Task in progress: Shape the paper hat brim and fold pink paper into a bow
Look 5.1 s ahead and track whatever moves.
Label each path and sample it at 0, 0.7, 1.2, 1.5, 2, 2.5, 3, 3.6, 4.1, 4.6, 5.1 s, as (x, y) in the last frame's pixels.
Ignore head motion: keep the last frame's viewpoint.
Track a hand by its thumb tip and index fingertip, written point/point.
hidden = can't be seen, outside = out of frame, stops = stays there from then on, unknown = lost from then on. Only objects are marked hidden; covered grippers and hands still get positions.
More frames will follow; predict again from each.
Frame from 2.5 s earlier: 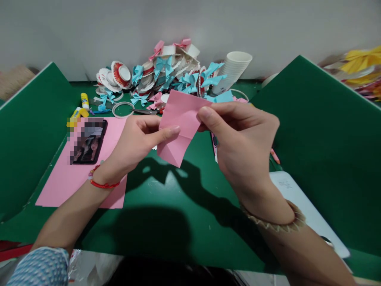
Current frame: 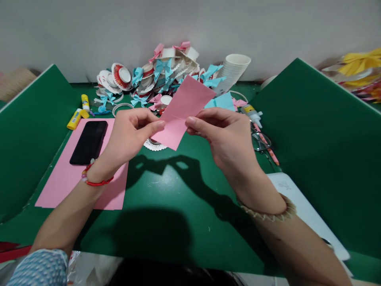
small pink paper square: (180, 113) (183, 109) (163, 133) (165, 123) (171, 120) (172, 127) (169, 175) (171, 175) (173, 176) (167, 171) (173, 164)
left hand: (168, 123)/(163, 132) (164, 128)/(149, 144) (160, 112)/(150, 135) (156, 112)/(151, 130) (164, 113)/(157, 129) (171, 121)/(165, 123) (165, 166)/(163, 172) (168, 165)/(170, 167) (168, 166)/(171, 167) (163, 163)/(164, 166) (156, 155)/(154, 156)
right hand: (186, 121)/(192, 123) (189, 118)/(195, 120) (182, 133)/(174, 141) (185, 117)/(179, 124) (174, 128)/(177, 131) (169, 134)/(172, 133) (169, 162)/(169, 159) (173, 167)/(173, 170) (174, 168)/(173, 170) (178, 166)/(176, 166) (187, 156)/(186, 157)

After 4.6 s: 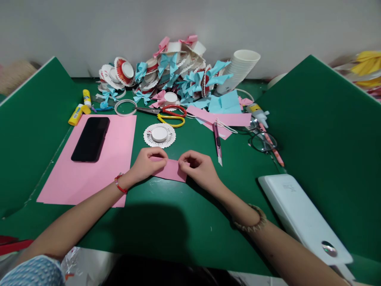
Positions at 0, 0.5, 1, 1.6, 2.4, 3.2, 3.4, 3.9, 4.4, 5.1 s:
small pink paper square: (170, 170) (176, 162) (174, 168) (173, 167) (176, 167) (175, 168) (175, 168) (176, 167) (175, 166) (165, 150)
left hand: (166, 161)/(167, 164) (159, 153)/(157, 154) (168, 158)/(169, 163) (166, 156)/(167, 160) (163, 153)/(162, 155) (163, 156)/(164, 156) (166, 160)/(168, 160) (176, 178)/(174, 168) (174, 173)/(172, 170) (159, 154)/(158, 162)
right hand: (181, 165)/(180, 165) (191, 155)/(189, 156) (184, 159)/(183, 161) (180, 159)/(179, 155) (183, 158)/(182, 163) (185, 157)/(189, 158) (186, 160)/(188, 159) (185, 161)/(189, 164) (187, 165)/(199, 177) (187, 164)/(199, 176)

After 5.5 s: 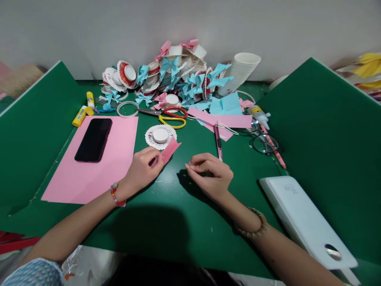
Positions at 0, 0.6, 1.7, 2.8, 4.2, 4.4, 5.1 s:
small pink paper square: (168, 153) (173, 161) (173, 158) (173, 155) (181, 154) stops
left hand: (161, 156)/(162, 164) (165, 162)/(167, 167) (166, 162)/(169, 165) (159, 156)/(153, 162) (174, 161)/(158, 149) (177, 163)/(171, 158) (175, 164)/(173, 166)
right hand: (187, 165)/(197, 177) (186, 166)/(194, 179) (186, 170)/(190, 175) (190, 161)/(184, 163) (179, 162)/(185, 151) (178, 162)/(185, 152) (180, 161)/(181, 160)

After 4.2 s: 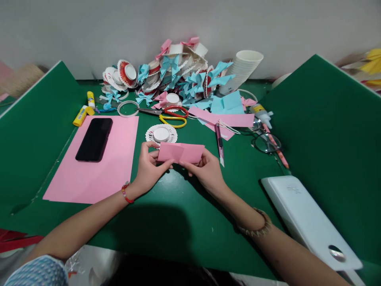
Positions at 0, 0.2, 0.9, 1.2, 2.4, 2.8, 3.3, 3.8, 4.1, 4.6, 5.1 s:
small pink paper square: (181, 153) (181, 153) (180, 153) (179, 158) (179, 169) (179, 170) (177, 164) (176, 159) (173, 165) (177, 155) (172, 151)
left hand: (174, 161)/(158, 149) (178, 162)/(172, 158) (175, 163)/(173, 165) (176, 165)/(176, 160) (178, 166)/(176, 167) (180, 171)/(179, 169) (175, 167)/(174, 166) (174, 161)/(178, 152) (172, 162)/(174, 155) (164, 154)/(160, 140) (165, 158)/(164, 149)
right hand: (179, 162)/(185, 151) (178, 161)/(185, 151) (180, 161)/(182, 160) (179, 163)/(179, 164) (179, 163)/(179, 166) (177, 167)/(181, 170) (179, 168)/(178, 167) (186, 165)/(182, 166) (174, 175)/(181, 166) (192, 155)/(198, 146) (188, 157)/(188, 151)

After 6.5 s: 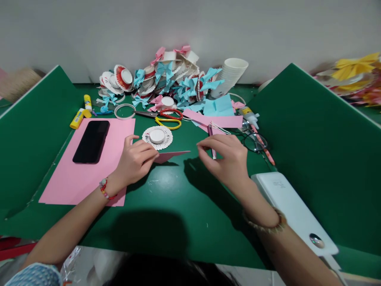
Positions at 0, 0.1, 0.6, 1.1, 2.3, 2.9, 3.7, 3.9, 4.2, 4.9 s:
small pink paper square: (167, 156) (168, 157) (169, 163) (179, 156) (173, 149) (174, 162) (177, 160) (172, 160) (163, 153) (179, 158)
left hand: (157, 155)/(158, 159) (159, 156)/(160, 159) (159, 157)/(161, 161) (153, 154)/(154, 159) (159, 153)/(159, 147) (165, 162)/(169, 162) (154, 152)/(156, 152) (162, 161)/(165, 163) (153, 153)/(155, 155) (163, 158)/(163, 145)
right hand: (199, 147)/(195, 150) (194, 150)/(190, 150) (181, 160)/(180, 153) (198, 144)/(197, 149) (184, 155)/(183, 149) (178, 161)/(176, 165) (183, 157)/(183, 161) (181, 160)/(179, 163) (195, 148)/(192, 151) (183, 155)/(187, 157)

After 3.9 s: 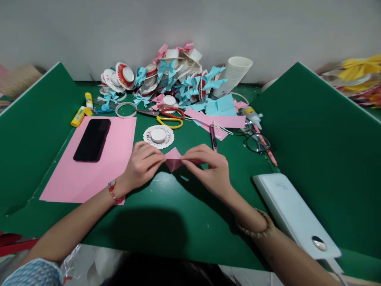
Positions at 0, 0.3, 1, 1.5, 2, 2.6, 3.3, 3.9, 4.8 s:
small pink paper square: (173, 160) (164, 152) (181, 157) (177, 158) (173, 163) (175, 165) (174, 165) (174, 162) (180, 150)
left hand: (163, 160)/(166, 162) (154, 152)/(156, 154) (165, 157)/(165, 144) (161, 155)/(160, 154) (159, 156)/(162, 159) (169, 165)/(173, 162) (165, 161)/(166, 165) (164, 159)/(165, 162) (155, 147)/(157, 143)
right hand: (183, 159)/(180, 163) (197, 148)/(194, 150) (184, 155)/(189, 157) (189, 154)/(190, 151) (184, 158)/(186, 158) (180, 166)/(175, 166) (188, 161)/(186, 165) (186, 159)/(184, 163) (210, 148)/(207, 150)

